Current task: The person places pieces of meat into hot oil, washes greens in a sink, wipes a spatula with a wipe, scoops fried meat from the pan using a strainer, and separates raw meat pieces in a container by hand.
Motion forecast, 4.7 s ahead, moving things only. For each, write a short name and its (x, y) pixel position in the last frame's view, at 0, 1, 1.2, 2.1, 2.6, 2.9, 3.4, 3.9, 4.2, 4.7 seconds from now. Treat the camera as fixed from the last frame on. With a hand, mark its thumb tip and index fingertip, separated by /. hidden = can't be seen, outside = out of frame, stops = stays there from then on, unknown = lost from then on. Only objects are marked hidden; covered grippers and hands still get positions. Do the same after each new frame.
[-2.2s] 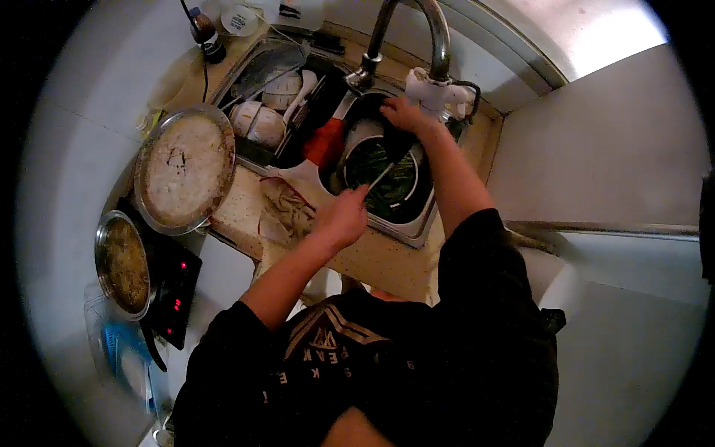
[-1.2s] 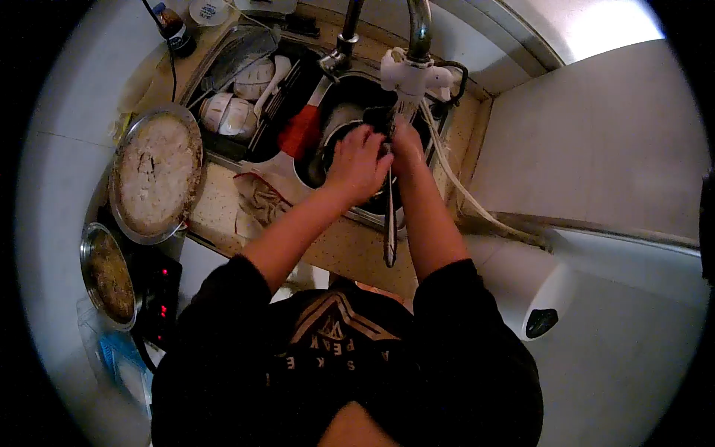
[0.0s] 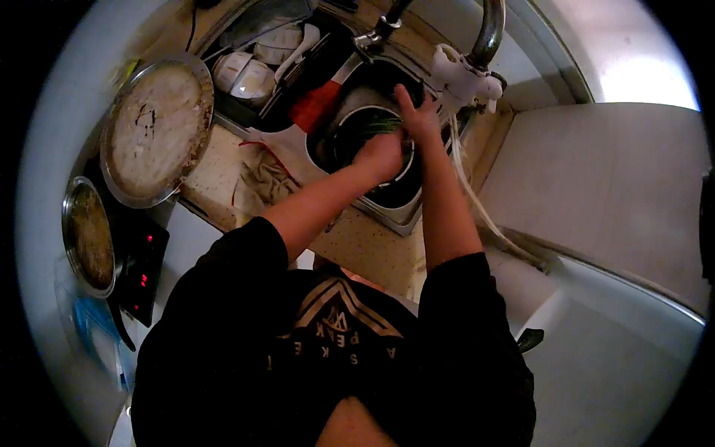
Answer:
black spatula with metal handle: (408, 136) (364, 150) (362, 157) (308, 239) (265, 290) (218, 380) outside outside outside outside
left hand: (399, 149)/(400, 127) (347, 211)/(356, 192) (344, 219)/(355, 183) (294, 275)/(293, 260) (253, 300)/(247, 294) (221, 383)/(215, 379) outside outside outside outside
right hand: (401, 91)/(421, 90) (385, 78)/(386, 83) (382, 58)/(371, 63) (367, 134)/(374, 111) (375, 148)/(373, 122) (299, 190)/(298, 170) (207, 440)/(201, 436) outside outside outside

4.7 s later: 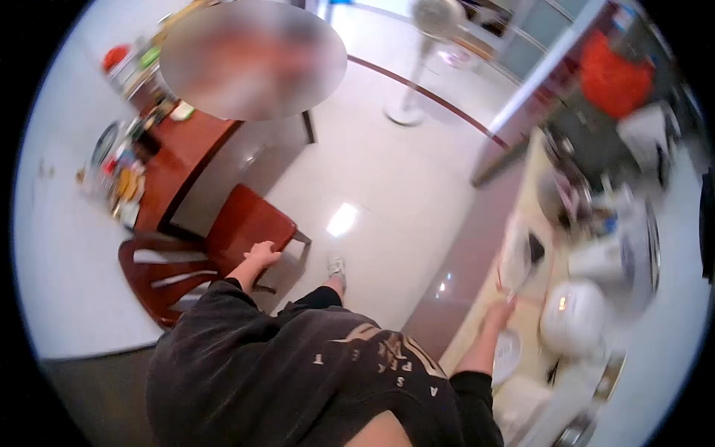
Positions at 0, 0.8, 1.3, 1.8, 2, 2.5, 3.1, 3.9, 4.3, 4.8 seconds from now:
left hand: (279, 253)/(272, 244) (222, 126)/(218, 128) (188, 149)/(185, 154) (137, 187)/(135, 195) (137, 201)/(132, 211) (175, 126)/(171, 125) (250, 60)/(241, 63) (255, 43)/(243, 49) (254, 42)/(241, 52) (245, 41)/(238, 55)
right hand: (502, 304)/(511, 298) (364, 47)/(360, 40) (227, 24)/(216, 24) (196, 79)/(191, 81) (194, 83)/(192, 85) (195, 63)/(195, 68) (282, 31)/(277, 33) (263, 6)/(258, 10) (204, 22)/(201, 25) (163, 42)/(159, 44)

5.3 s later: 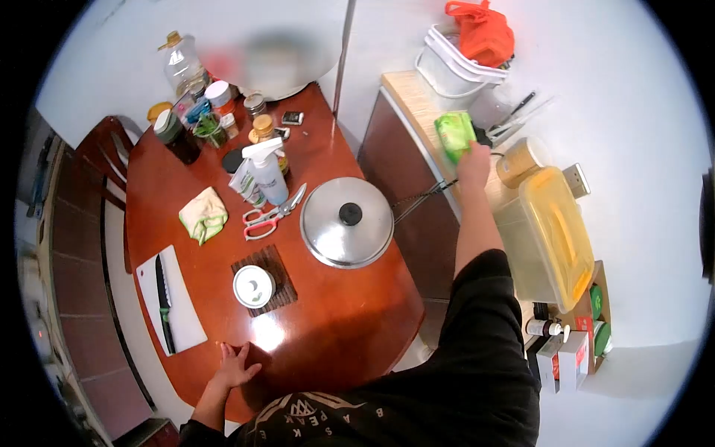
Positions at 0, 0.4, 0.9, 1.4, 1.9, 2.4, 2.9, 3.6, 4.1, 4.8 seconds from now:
green tissue pack: (455, 135) (317, 267) (257, 373) (184, 407) (197, 416) (270, 401) (184, 429) hidden hidden hidden
white tissue wipe: hidden hidden hidden hidden (221, 412) (299, 428) (151, 387) (72, 373) (45, 296) (37, 280)
left hand: (262, 368)/(244, 344) (271, 346)/(277, 316) (246, 381)/(263, 368) (177, 403)/(194, 395) (192, 401)/(214, 393) (266, 379)/(282, 374) (142, 381)/(161, 380) (68, 370)/(71, 363) (56, 345)/(58, 342) (53, 344)/(54, 342)
right hand: (468, 150)/(473, 138) (345, 291)/(347, 284) (284, 386)/(274, 376) (205, 410)/(201, 404) (226, 412)/(226, 409) (340, 444)/(324, 431) (159, 402)/(156, 398) (73, 375)/(72, 371) (43, 291)/(46, 292) (35, 276)/(37, 276)

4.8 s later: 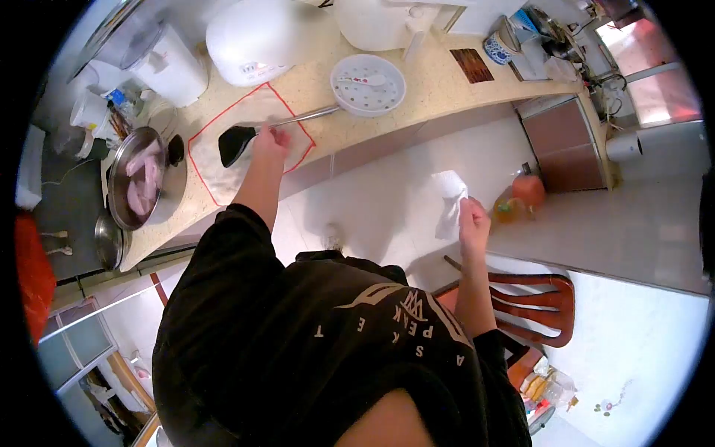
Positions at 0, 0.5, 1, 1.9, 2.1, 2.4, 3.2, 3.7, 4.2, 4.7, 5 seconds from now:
black spatula with metal handle: (279, 123) (302, 101) (430, 109) (515, 116) (523, 129) (524, 158) (521, 184) (510, 190) (504, 187) (495, 168) (499, 166)
white tissue wipe: (450, 202) (365, 121) (404, 159) (451, 131) (465, 140) (489, 126) (493, 141) (485, 139) (465, 136) (494, 123) (496, 111)
left hand: (264, 125)/(271, 128) (292, 102)/(297, 107) (395, 96)/(396, 99) (468, 166)/(466, 165) (470, 171)/(472, 158) (468, 183)/(470, 173) (447, 195)/(451, 178) (429, 204)/(437, 187) (413, 197)/(429, 182) (420, 192)/(425, 172) (424, 194)/(425, 174)
right hand: (463, 204)/(457, 202) (371, 106)/(367, 98) (427, 145)/(411, 129) (479, 124)/(482, 116) (498, 140)/(496, 132) (517, 135)/(518, 117) (517, 152)/(520, 136) (501, 148)/(498, 136) (478, 139)/(476, 127) (510, 127)/(500, 113) (502, 123)/(493, 111)

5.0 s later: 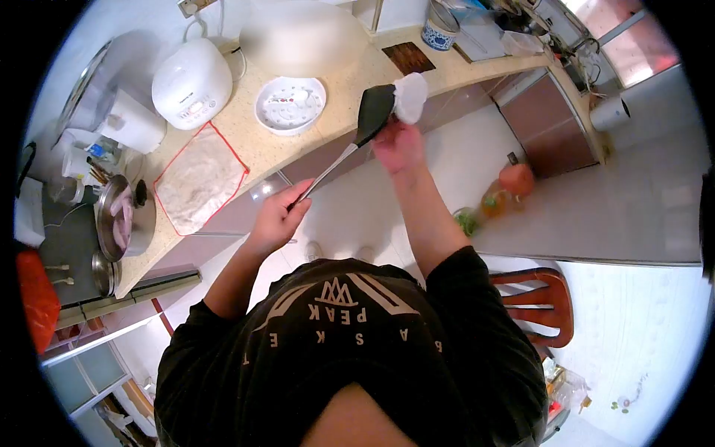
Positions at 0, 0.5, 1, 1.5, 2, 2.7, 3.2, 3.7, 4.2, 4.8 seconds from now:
black spatula with metal handle: (342, 156) (328, 140) (321, 139) (292, 130) (238, 147) (176, 148) (425, 84) (577, 98) (560, 22) (539, 8)
white tissue wipe: (410, 97) (386, 96) (389, 88) (305, 126) (271, 146) (201, 181) (201, 181) (201, 181) hidden hidden
left hand: (308, 203)/(310, 182) (294, 191)/(306, 176) (291, 192)/(307, 178) (278, 171)/(295, 161) (236, 176)/(247, 182) (196, 186)/(192, 182) (450, 127)/(451, 109) (507, 84)/(503, 85) (528, 31)/(526, 27) (515, 21)/(508, 12)
right hand: (402, 107)/(389, 97) (390, 106)/(390, 95) (384, 95)/(380, 85) (298, 129)/(292, 136) (254, 171)/(258, 178) (217, 176)/(213, 168) (459, 136)/(465, 115) (570, 122)/(572, 119) (572, 40)/(570, 37) (551, 13)/(547, 12)

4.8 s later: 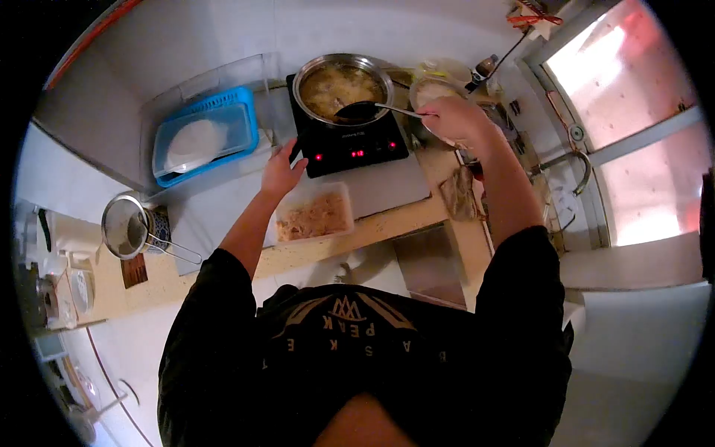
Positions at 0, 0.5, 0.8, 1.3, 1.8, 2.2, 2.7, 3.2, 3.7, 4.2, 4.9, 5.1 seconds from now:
black spatula with metal handle: (390, 107) (401, 98) (402, 106) (388, 109) (361, 86) (352, 94) (374, 85) (388, 88) (381, 101) (358, 104) (372, 102) (384, 106)
right hand: (427, 120)/(420, 114) (436, 101)/(430, 96) (439, 127)/(433, 120) (417, 141)/(414, 128) (386, 115)/(383, 103) (389, 119)/(379, 107) (420, 107)/(410, 96) (434, 80)/(416, 79) (432, 110)/(418, 99) (395, 133)/(388, 120) (408, 127)/(400, 116) (420, 132)/(411, 121)

